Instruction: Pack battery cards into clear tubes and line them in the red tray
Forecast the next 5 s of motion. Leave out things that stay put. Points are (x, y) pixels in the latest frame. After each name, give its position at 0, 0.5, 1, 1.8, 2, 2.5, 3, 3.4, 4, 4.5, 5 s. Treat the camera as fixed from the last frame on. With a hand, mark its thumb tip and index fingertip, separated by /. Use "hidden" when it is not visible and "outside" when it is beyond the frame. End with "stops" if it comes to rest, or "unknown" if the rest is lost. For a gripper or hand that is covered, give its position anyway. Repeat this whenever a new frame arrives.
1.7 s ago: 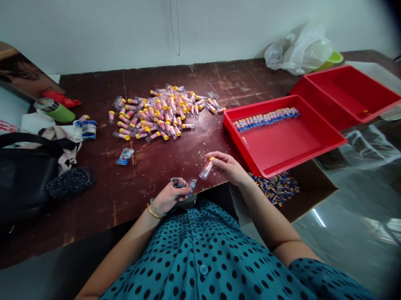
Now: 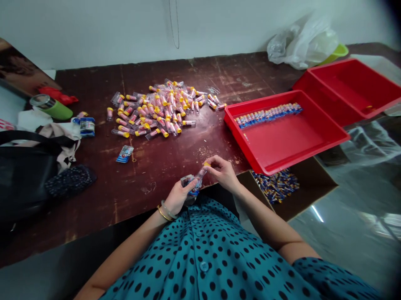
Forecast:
stack of blue battery label sleeves: (189, 184) (189, 183) (189, 179) (177, 183) (176, 185) (171, 187) (160, 179) (167, 178) (167, 183) (167, 183) (177, 183)
pink tube with yellow cap: (202, 172) (198, 184) (201, 179) (245, 137) (246, 138) stops
pink tube with yellow cap: (189, 122) (189, 122) (189, 122) (189, 122) (189, 122) (186, 121) (181, 133) (184, 166) (188, 160) (188, 167) (187, 176)
pink tube with yellow cap: hidden hidden hidden hidden hidden hidden (186, 135) (193, 167) (202, 155) (201, 166) (200, 176)
left hand: (199, 180)/(199, 181) (199, 181)/(199, 178) (197, 178)/(197, 175) (188, 179)/(188, 179) (184, 180)/(185, 181) (180, 184)/(180, 182) (165, 176)/(167, 174) (178, 176)/(176, 176) (179, 182)/(175, 183) (182, 187)/(177, 186) (185, 179)/(187, 180)
right hand: (203, 168)/(206, 167) (197, 186)/(199, 181) (202, 179)/(201, 175) (242, 134)/(242, 138) (243, 137)/(242, 140) (186, 126)/(179, 118) (183, 136)/(182, 133) (184, 169)/(185, 171) (193, 157)/(189, 155) (192, 159)/(190, 156) (186, 176)/(187, 172)

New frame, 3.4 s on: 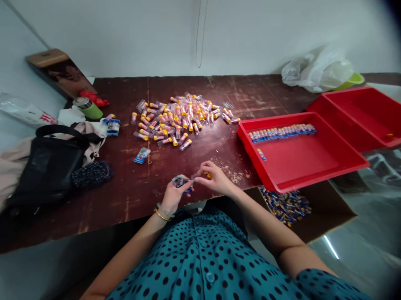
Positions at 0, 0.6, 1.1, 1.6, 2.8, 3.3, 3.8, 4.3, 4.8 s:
stack of blue battery label sleeves: (182, 182) (181, 187) (182, 188) (191, 189) (193, 186) (190, 189) (199, 182) (192, 181) (187, 185)
pink tube with yellow cap: (199, 173) (203, 167) (204, 175) (200, 183) (252, 154) (266, 154) stops
pink tube with yellow cap: (207, 175) (218, 165) (215, 175) (213, 184) hidden hidden (241, 171) (209, 178) (213, 170)
left hand: (193, 182)/(189, 181) (193, 188)/(188, 189) (196, 193)/(190, 192) (200, 185)/(200, 187) (203, 182)/(204, 182) (201, 187)/(201, 186) (211, 181)/(208, 183) (202, 182)/(199, 177) (199, 187)/(193, 186)
right hand: (199, 176)/(199, 178) (209, 166)/(205, 163) (209, 167)/(206, 164) (200, 183)/(200, 179) (259, 147)/(254, 151) (259, 149)/(265, 152) (238, 161)/(234, 163) (201, 177)/(204, 180) (216, 166)/(211, 161)

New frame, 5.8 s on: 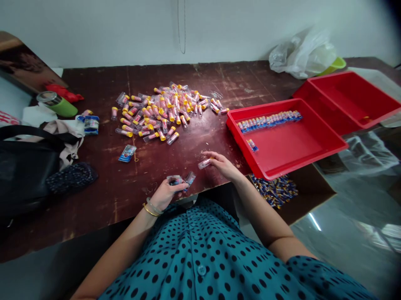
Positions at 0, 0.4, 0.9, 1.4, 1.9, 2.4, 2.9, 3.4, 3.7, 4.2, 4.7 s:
stack of blue battery label sleeves: (177, 182) (176, 184) (187, 186) (187, 186) (189, 184) (189, 180) (191, 180) (196, 176) (193, 178) (190, 179) (176, 184)
pink tube with yellow cap: (205, 163) (197, 171) (197, 182) (197, 183) (201, 183) (200, 178) (210, 172) (212, 164) (206, 167) (261, 129) (258, 138)
left hand: (190, 184)/(183, 184) (190, 188)/(185, 185) (194, 182)/(197, 183) (196, 183)/(198, 182) (198, 181)/(199, 180) (197, 176)/(199, 175) (199, 176)/(201, 174) (204, 175)/(206, 169) (203, 177)/(204, 171) (199, 175)/(201, 171) (184, 179)/(187, 179)
right hand: (207, 159)/(202, 155) (202, 166)/(205, 161) (199, 180)/(199, 176) (197, 185)/(197, 181) (199, 184)/(198, 170) (193, 199)/(200, 162) (209, 170)/(203, 165) (209, 170)/(211, 155) (204, 170)/(204, 163) (254, 130)/(260, 121) (251, 128)/(256, 133)

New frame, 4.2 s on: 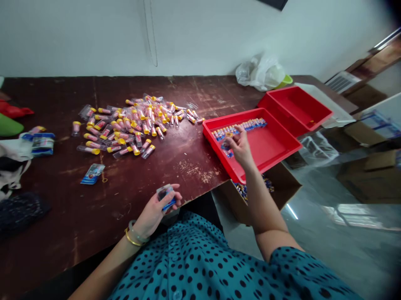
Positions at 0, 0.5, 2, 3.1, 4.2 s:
stack of blue battery label sleeves: (166, 197) (152, 205) (152, 197) (148, 198) (154, 199)
pink tube with yellow cap: (228, 142) (231, 148) stops
pink tube with yellow cap: (148, 152) (148, 152) (178, 170) (161, 185) (169, 183)
left hand: (175, 192)/(179, 187) (160, 199)/(164, 197) (161, 192)/(163, 190) (160, 194)/(159, 200) (169, 201)/(162, 200)
right hand: (226, 141)/(230, 132) (224, 138)/(230, 142) (177, 173)/(178, 171) (163, 186)/(162, 187) (176, 176)/(178, 174)

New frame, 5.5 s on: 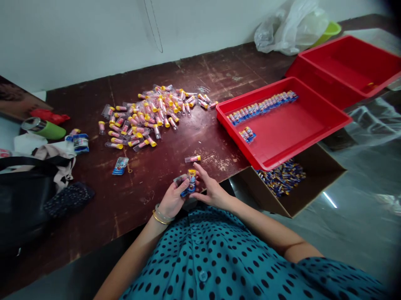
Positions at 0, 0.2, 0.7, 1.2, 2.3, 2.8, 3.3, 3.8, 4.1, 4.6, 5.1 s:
stack of blue battery label sleeves: (182, 184) (181, 185) (184, 182) (171, 189) (169, 186) (169, 187) (168, 188) (176, 192) (178, 190) stops
pink tube with yellow cap: (192, 180) (191, 181) (253, 126) (252, 132) stops
pink tube with yellow cap: (192, 158) (192, 158) (192, 158) (192, 158) (184, 171) (183, 171) (189, 170) (189, 175) (190, 178) (188, 187) (189, 188)
left hand: (190, 180)/(193, 178) (189, 180)/(193, 178) (191, 177)/(195, 176) (178, 184)/(182, 181) (179, 181)/(179, 181) (180, 184)/(180, 189) (182, 191)/(178, 192) (188, 191)/(183, 191) (188, 190)/(188, 186) (187, 187)/(191, 184) (189, 187)/(193, 185)
right hand: (190, 199)/(194, 164) (191, 199)/(194, 164) (246, 123)/(245, 126) (247, 127)/(246, 127) (185, 178)/(184, 176) (185, 174)/(184, 173) (194, 164)/(193, 160) (193, 171)/(194, 165) (193, 175)/(194, 173) (188, 190)/(188, 183) (190, 189)/(190, 184)

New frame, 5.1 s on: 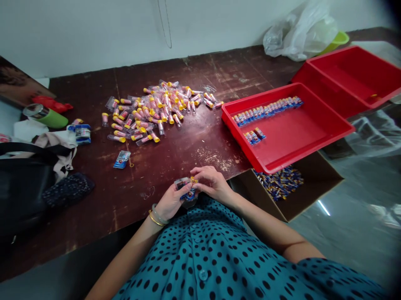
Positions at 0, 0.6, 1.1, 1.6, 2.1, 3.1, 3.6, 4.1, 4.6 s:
stack of blue battery label sleeves: (184, 187) (182, 184) (178, 186) (173, 190) (158, 189) (168, 187) (169, 186) (170, 186) (176, 187)
pink tube with yellow cap: (192, 185) (241, 143) (260, 131) stops
pink tube with yellow cap: hidden hidden hidden (176, 115) (183, 134) (192, 162) (187, 166) (188, 168) (188, 172)
left hand: (193, 185)/(196, 183) (192, 178)/(194, 178) (188, 182)/(190, 180) (180, 184)/(184, 184) (163, 183)/(167, 181) (180, 185)/(177, 186) (183, 189)/(179, 186) (185, 189)/(182, 186) (185, 186)/(185, 182)
right hand: (193, 187)/(193, 182) (242, 137)/(238, 135) (258, 126)/(258, 129) (183, 123)/(181, 117) (181, 140)/(182, 141) (190, 164)/(188, 161) (192, 159)/(190, 154) (194, 161)/(192, 154) (190, 169)/(193, 165)

